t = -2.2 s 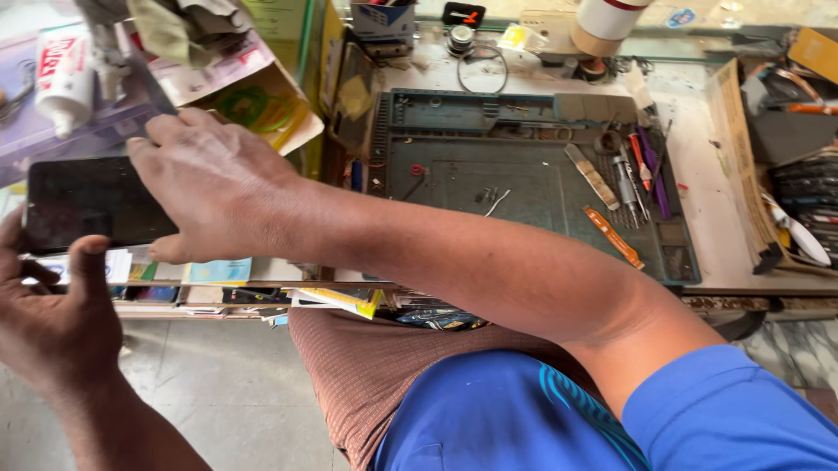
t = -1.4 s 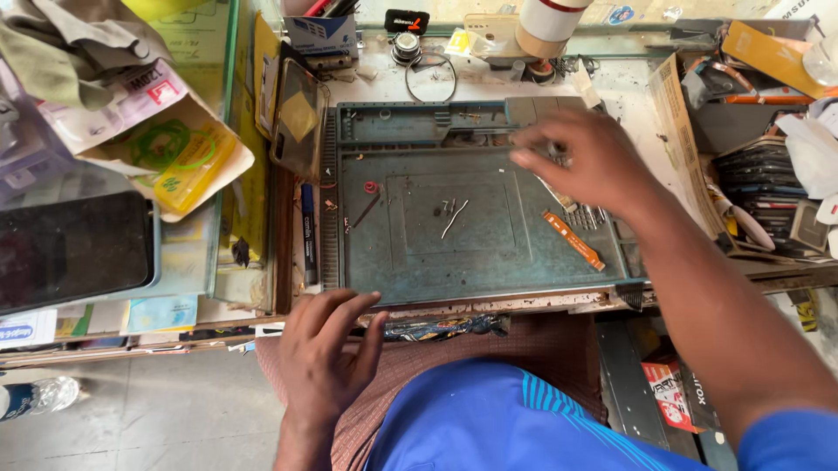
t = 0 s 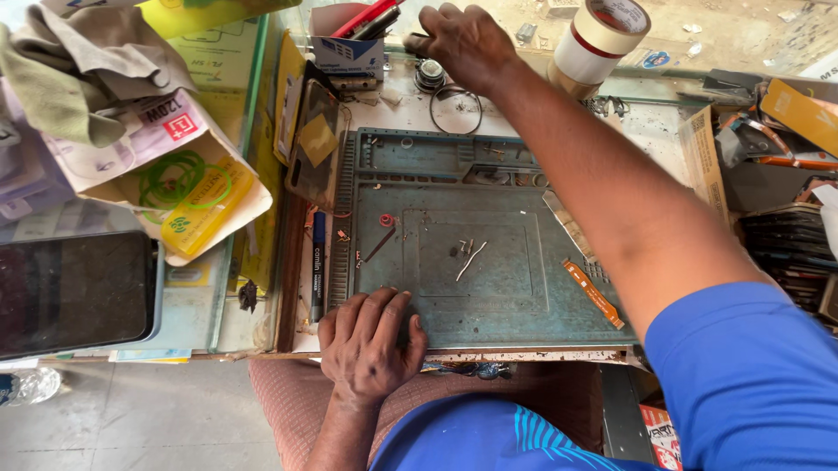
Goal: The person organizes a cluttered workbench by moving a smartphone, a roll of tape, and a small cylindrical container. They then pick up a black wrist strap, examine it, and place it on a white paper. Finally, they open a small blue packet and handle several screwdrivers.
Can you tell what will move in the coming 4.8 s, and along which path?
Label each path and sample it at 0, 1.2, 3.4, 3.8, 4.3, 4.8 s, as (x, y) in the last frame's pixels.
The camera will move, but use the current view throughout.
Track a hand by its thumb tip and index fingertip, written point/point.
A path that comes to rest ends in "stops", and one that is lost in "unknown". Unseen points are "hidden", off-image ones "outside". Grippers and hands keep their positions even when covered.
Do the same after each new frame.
black patch with orange logo: (418, 44) (446, 55) hidden (712, 263) (696, 383) (679, 374)
left hand: (412, 313)/(402, 291) (410, 315)/(403, 300) (403, 316)/(398, 309) (406, 317)/(395, 308) (570, 377)/(564, 354) (576, 358)/(563, 349)
right hand: (446, 43)/(417, 34) (433, 71)/(448, 65) unknown

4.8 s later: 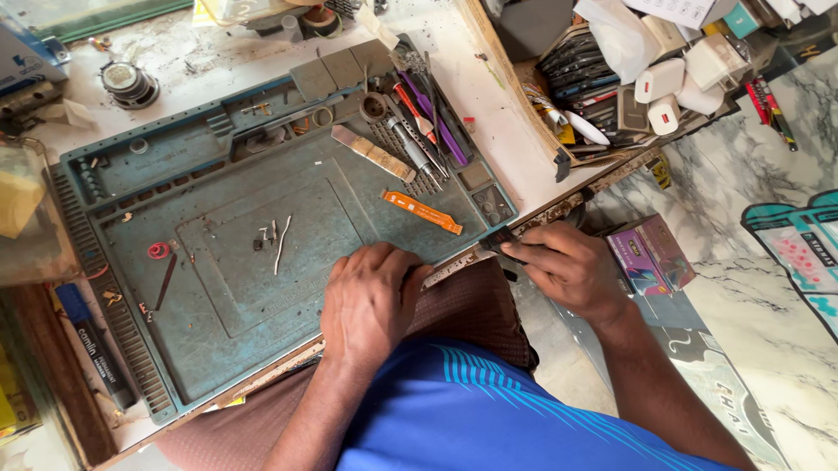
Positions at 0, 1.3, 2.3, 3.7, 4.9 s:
black patch with orange logo: (504, 241) (524, 239) hidden (404, 293) (358, 275)
white paper slip: hidden hidden hidden (351, 252) (330, 261)
blue-grey silicone repair mat: (281, 235) (285, 231) (288, 228) (303, 204) (303, 204)
left hand: (424, 270)/(412, 267) (406, 246)/(393, 248) (399, 243)/(386, 248) (354, 269)/(374, 225) (364, 273)/(377, 247)
right hand: (523, 260)/(509, 245) (538, 242)/(544, 232) (503, 224)/(499, 215) (408, 311)/(386, 259) (360, 240)/(338, 200)

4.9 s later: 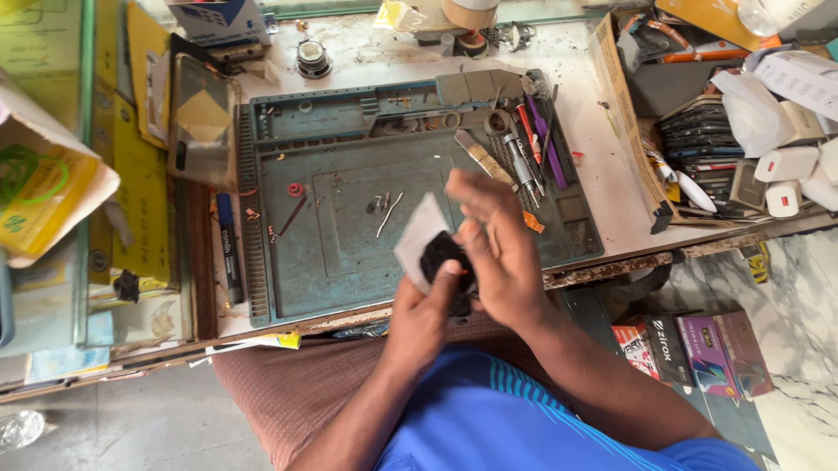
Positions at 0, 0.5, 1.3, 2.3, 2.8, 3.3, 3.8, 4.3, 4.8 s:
black patch with orange logo: (445, 262) (419, 265) (474, 213) stops
white paper slip: (424, 242) (410, 244) (460, 209) stops
small metal cylinder (stacked magnets): (312, 59) (312, 59) (312, 59) (340, 56) (359, 117) (341, 134) (343, 128) (295, 121) (304, 75)
left hand: (451, 261)/(465, 245) (427, 264)/(429, 241) (378, 264)/(363, 249) (372, 262)/(364, 267) stops
right hand: (466, 225)/(457, 188) (439, 287)/(440, 241) (451, 185)/(462, 143) (339, 82)/(326, 38) (376, 134)/(338, 113) (356, 150)/(320, 127) (354, 154)/(317, 119) (309, 141)/(260, 115) (317, 99)/(271, 64)

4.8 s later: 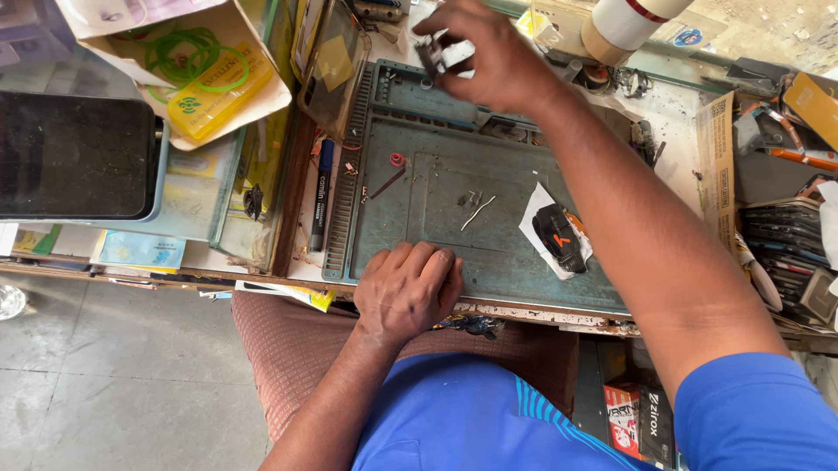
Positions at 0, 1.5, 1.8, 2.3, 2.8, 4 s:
small metal cylinder (stacked magnets): (443, 56) (629, 123) (628, 119) (608, 132) (609, 111) (643, 172)
small brown ring-shaped cap: (608, 160) (608, 160) (608, 160) (587, 149) (565, 136) (570, 163)
left hand: (454, 257)/(443, 263) (450, 261)/(447, 260) (449, 261)/(446, 259) (452, 261)/(447, 260) (454, 262)/(448, 261) (563, 188)/(572, 146)
right hand: (441, 83)/(417, 36) (604, 148)/(609, 100) (604, 143)/(607, 96) (596, 157)/(590, 112) (590, 135)/(597, 87) (616, 196)/(638, 143)

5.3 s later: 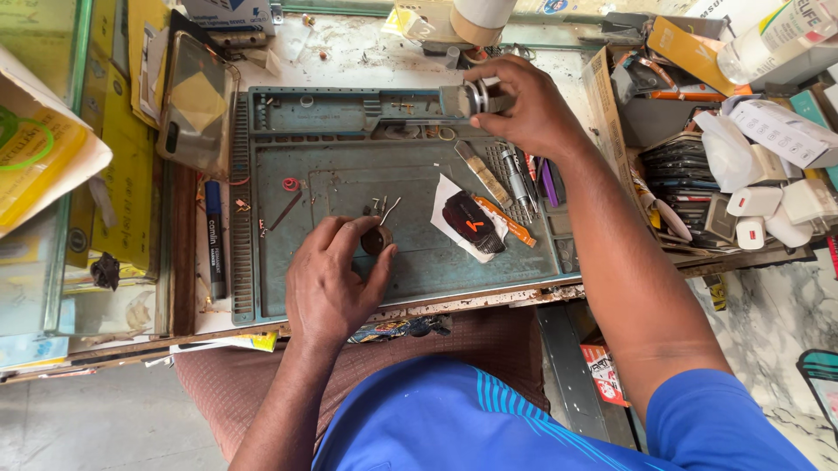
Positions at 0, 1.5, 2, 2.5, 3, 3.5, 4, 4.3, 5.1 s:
small metal cylinder (stacked magnets): (477, 98) (430, 180) stops
left hand: (391, 251)/(373, 222) (391, 251)/(372, 226) (392, 248)/(372, 223) (391, 247)/(369, 224) (392, 248)/(369, 225) (390, 247)/(369, 224) (391, 250)/(371, 224) (391, 252)/(372, 223) (385, 301)/(380, 286)
right hand: (470, 124)/(463, 77) (424, 141)/(423, 126) unknown

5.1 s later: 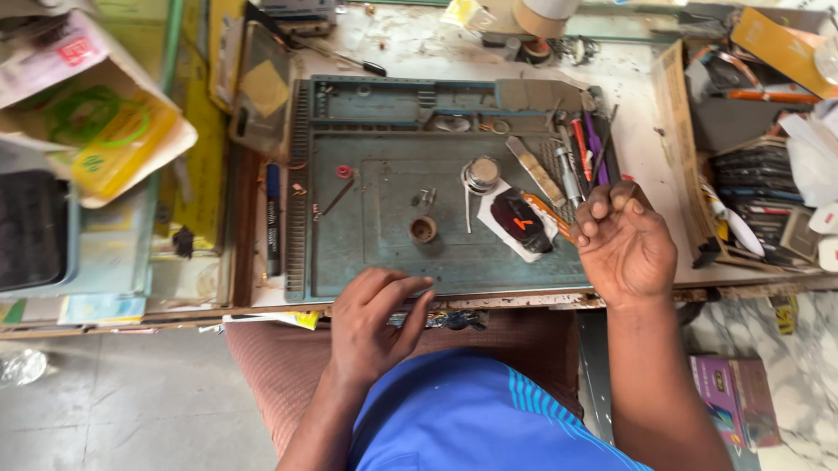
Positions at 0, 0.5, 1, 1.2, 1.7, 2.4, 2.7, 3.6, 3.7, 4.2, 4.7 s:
small blue card packet: (102, 307) (102, 307) (102, 307) (102, 307) (102, 307) (102, 307) (125, 299) (256, 346) (312, 332) (386, 320) (411, 337)
left hand: (430, 293)/(427, 277) (483, 295)/(480, 274) (516, 303)/(512, 279) (500, 294)/(494, 272) (446, 288)/(435, 266) (158, 297)/(97, 295) (160, 305)/(119, 301) (201, 361)/(185, 354) (262, 340)/(248, 327) (358, 337)/(341, 316) (421, 348)/(394, 309)
right hand: (636, 208)/(621, 212) (649, 232)/(642, 232) (637, 241)/(636, 235) (632, 232)/(631, 220) (590, 226)/(580, 200) (555, 222)/(547, 186) (547, 230)/(540, 196) (494, 265)/(477, 266) (456, 299)/(445, 297) (415, 340)/(414, 310) (439, 339)/(454, 322)

